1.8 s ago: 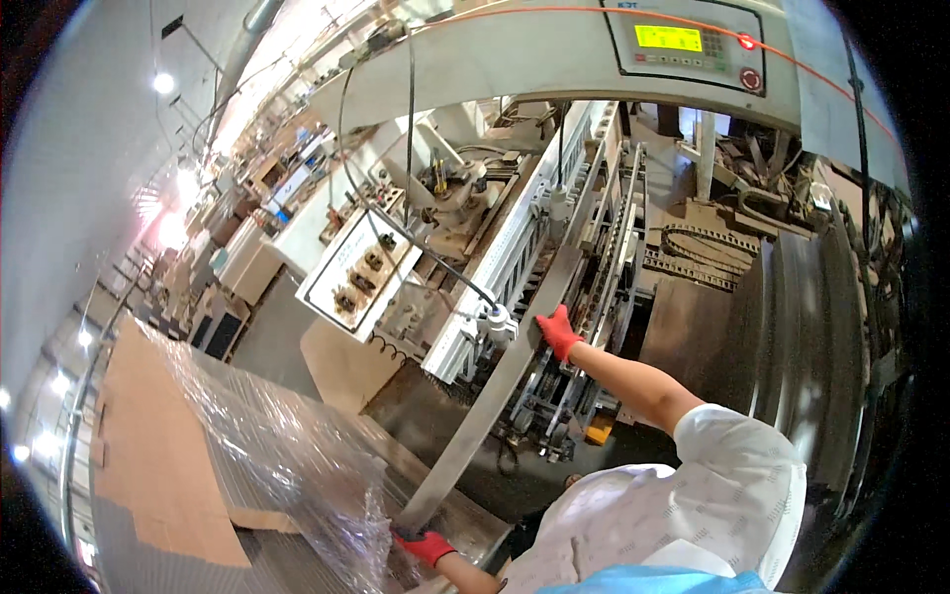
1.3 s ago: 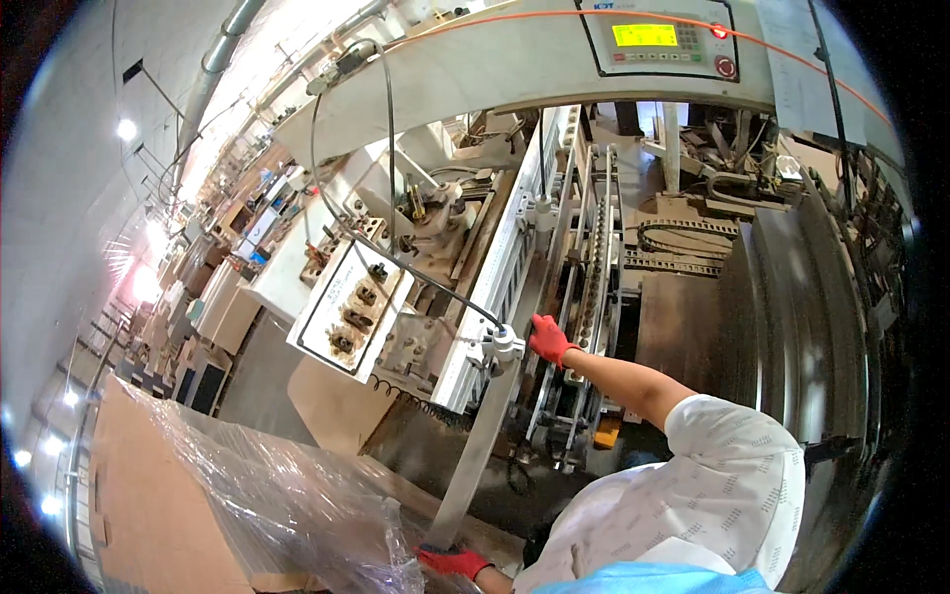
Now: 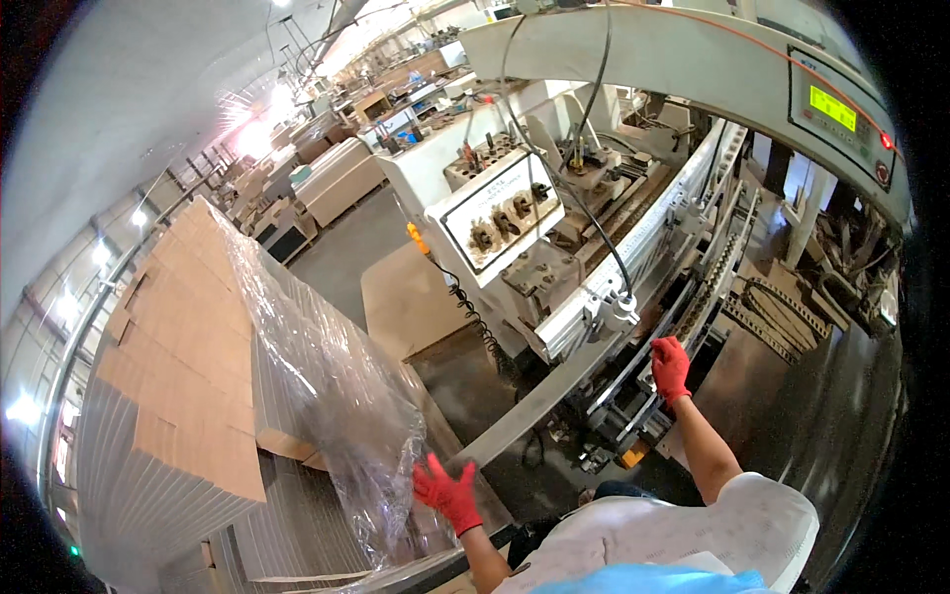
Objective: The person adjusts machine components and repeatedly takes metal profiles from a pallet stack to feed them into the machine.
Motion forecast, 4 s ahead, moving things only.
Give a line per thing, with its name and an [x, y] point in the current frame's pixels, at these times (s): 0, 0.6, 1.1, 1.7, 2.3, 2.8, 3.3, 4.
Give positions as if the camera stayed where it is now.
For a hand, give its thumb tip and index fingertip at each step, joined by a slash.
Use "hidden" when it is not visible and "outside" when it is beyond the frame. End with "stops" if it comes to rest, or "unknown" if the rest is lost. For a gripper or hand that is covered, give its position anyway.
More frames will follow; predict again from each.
long gray strip: [583, 364] [582, 362] [585, 359] [584, 355] [750, 358] [842, 443] [839, 478] hidden
left hand: [464, 467]/[428, 462] [484, 466]/[462, 452] [485, 464]/[463, 449] [488, 457]/[473, 437] [650, 496]/[643, 463] [680, 518]/[689, 489] [700, 517]/[712, 488] [542, 469]/[512, 455]
right hand: [659, 355]/[656, 346] [660, 355]/[657, 348] [659, 356]/[655, 348] [633, 415]/[628, 410] [691, 417]/[715, 419] [852, 464]/[865, 463] unknown

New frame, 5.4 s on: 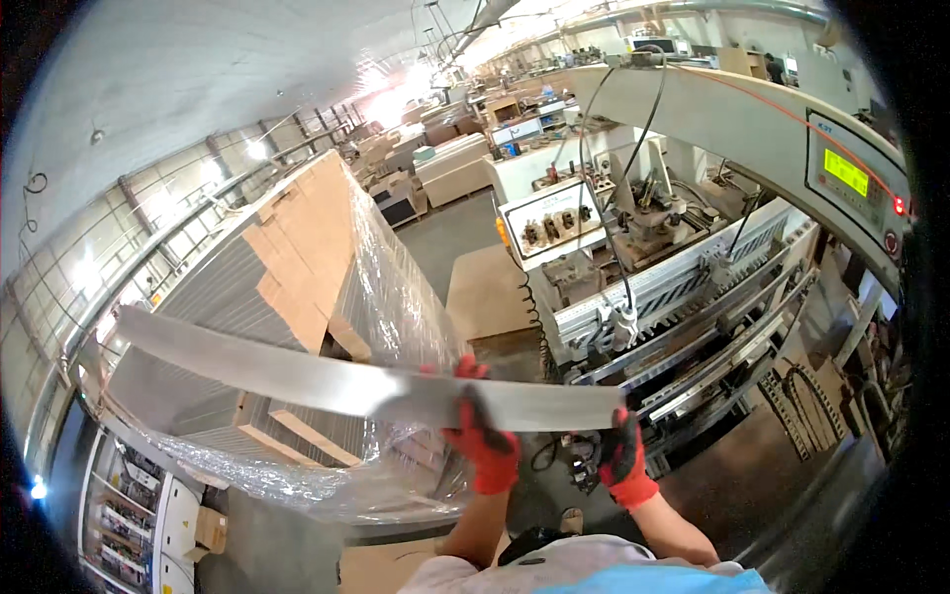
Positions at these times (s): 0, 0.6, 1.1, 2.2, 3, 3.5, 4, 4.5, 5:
long gray strip: [378, 394] [623, 419] [598, 369] [594, 370] [599, 367] [601, 366] [602, 364] [610, 375] [722, 437]
left hand: [464, 402]/[433, 365] [414, 449]/[404, 442] [436, 433]/[434, 424] [456, 426]/[444, 418] [498, 427]/[478, 406] [497, 425]/[477, 406] [493, 423]/[477, 403] [493, 464]/[488, 444] [577, 500]/[580, 478]
right hand: [630, 417]/[614, 406] [712, 386]/[707, 388] [637, 350]/[649, 350] [653, 353]/[655, 348] [678, 366]/[680, 360] [679, 364]/[681, 359] [671, 379]/[669, 376] [605, 461]/[601, 460] [630, 452]/[671, 461]

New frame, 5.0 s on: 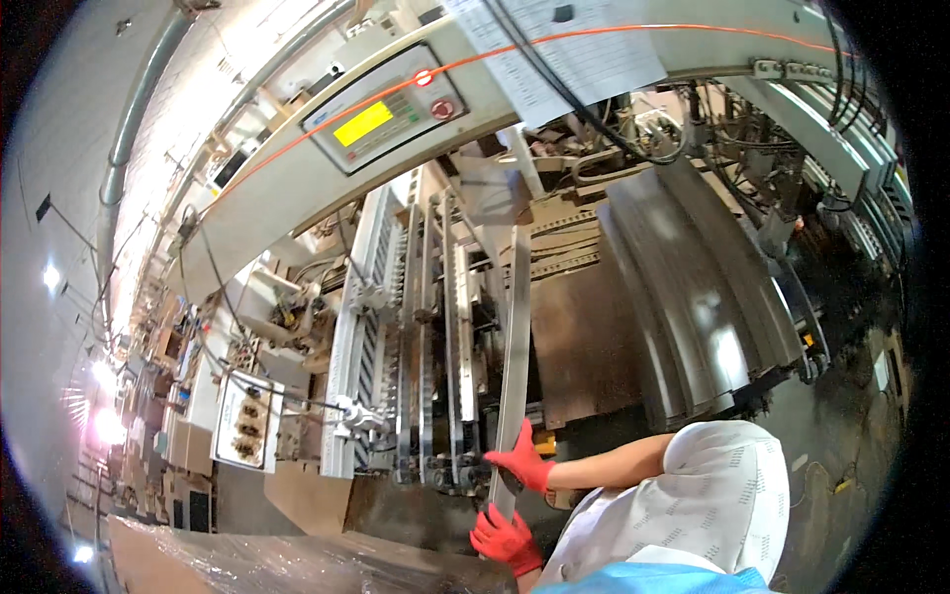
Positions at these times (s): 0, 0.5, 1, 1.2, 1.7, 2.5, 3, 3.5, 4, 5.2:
long gray strip: [515, 364] [675, 300] [706, 303] [704, 301] hidden hidden hidden hidden hidden hidden
left hand: [515, 516]/[491, 510] [557, 496]/[532, 476] [559, 504]/[539, 484] [555, 510]/[534, 491] [535, 507]/[511, 491] [524, 530]/[497, 532] [460, 539]/[437, 541] outside unknown
right hand: [483, 461]/[516, 419] [670, 338]/[686, 307] [719, 332]/[732, 315] [743, 367]/[764, 371] [729, 345]/[746, 346] [442, 463]/[442, 460] [456, 450]/[456, 447] [453, 457]/[456, 450] [451, 457]/[456, 451] [463, 345]/[464, 351]

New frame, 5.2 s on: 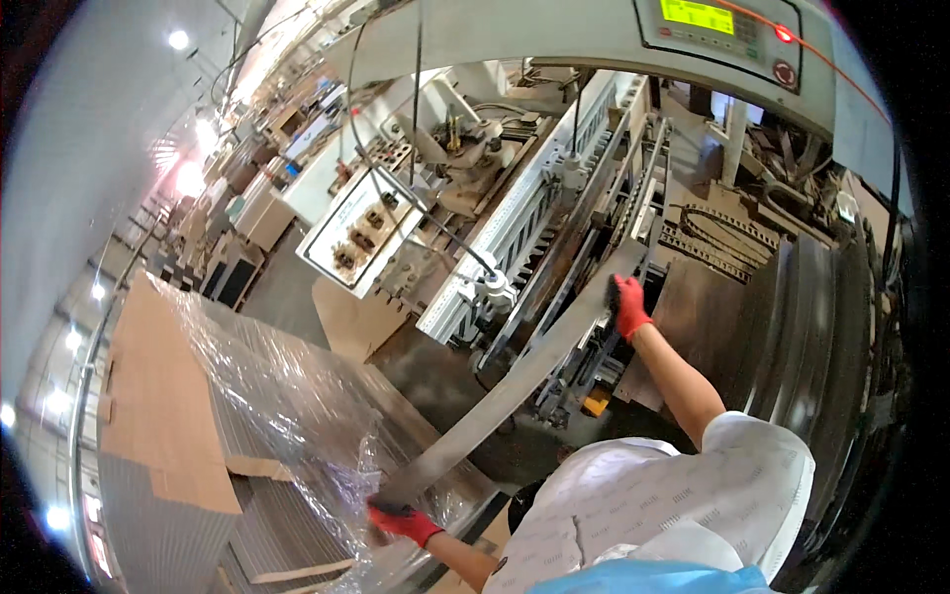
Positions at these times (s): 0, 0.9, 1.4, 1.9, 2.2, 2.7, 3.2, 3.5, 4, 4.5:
long gray strip: [534, 367] [491, 339] [495, 334] [494, 339] [490, 340] [497, 334] [494, 338] [493, 334] [491, 330] [540, 336]
left hand: [368, 509]/[359, 499] [402, 479]/[388, 473] [394, 473]/[388, 466] [399, 469]/[388, 466] [405, 461]/[384, 463] [432, 448]/[404, 439] [428, 456]/[403, 440] [427, 449]/[402, 438] [436, 436]/[414, 418] [500, 493]/[478, 473]
right hand: [616, 274]/[614, 279] [534, 284]/[545, 273] [547, 279]/[552, 264] [548, 278]/[552, 265] [550, 273]/[551, 257] [565, 308]/[561, 302] [565, 307]/[562, 302] [564, 306]/[561, 301] [559, 339]/[558, 335] [544, 421]/[546, 406]

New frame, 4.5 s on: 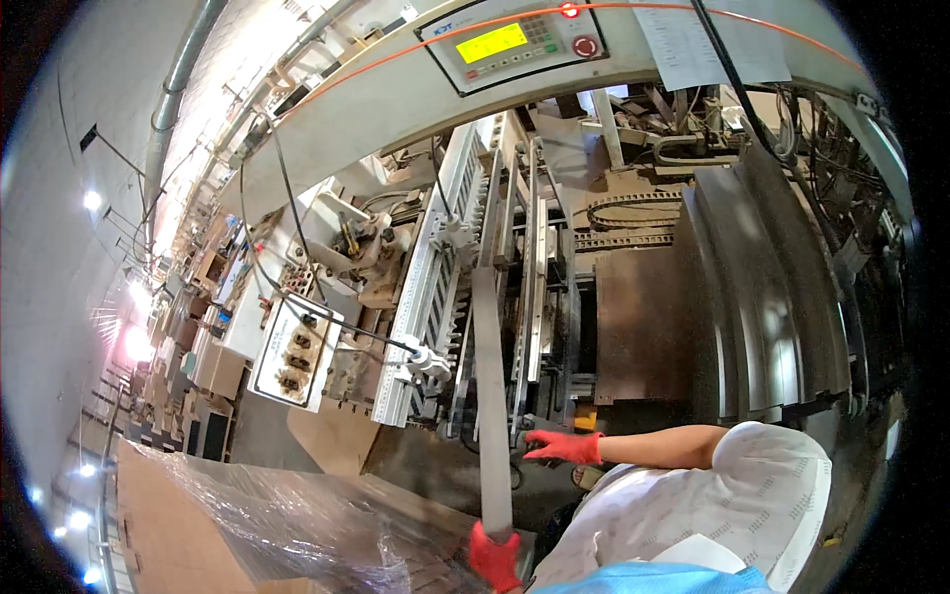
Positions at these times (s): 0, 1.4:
long gray strip: [491, 386] [765, 288]
left hand: [520, 536]/[492, 527] [625, 477]/[612, 449]
right hand: [525, 457]/[525, 443] [782, 314]/[781, 310]

